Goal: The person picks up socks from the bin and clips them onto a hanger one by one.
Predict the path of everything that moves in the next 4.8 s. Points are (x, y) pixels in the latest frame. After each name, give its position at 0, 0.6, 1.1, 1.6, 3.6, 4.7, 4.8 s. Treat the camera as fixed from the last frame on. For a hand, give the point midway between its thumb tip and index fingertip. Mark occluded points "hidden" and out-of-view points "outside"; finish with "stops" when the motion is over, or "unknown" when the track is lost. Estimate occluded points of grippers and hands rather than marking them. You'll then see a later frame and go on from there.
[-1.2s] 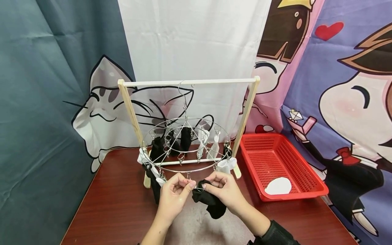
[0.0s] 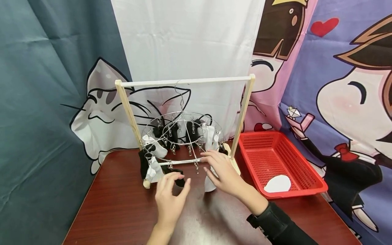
white sock: (278, 184) (278, 184) (278, 184) (278, 184) hidden (210, 196) (205, 201)
left hand: (181, 177) (180, 174) (174, 171) (175, 175) (174, 180) (179, 177) (179, 177)
right hand: (198, 166) (182, 178) stops

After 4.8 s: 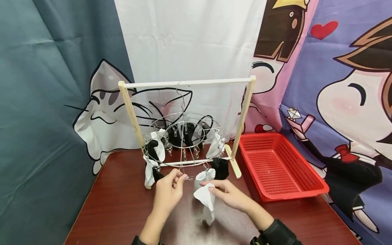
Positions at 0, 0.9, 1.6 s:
white sock: (206, 201) (197, 188) (197, 188)
right hand: (201, 186) (192, 181) (191, 179)

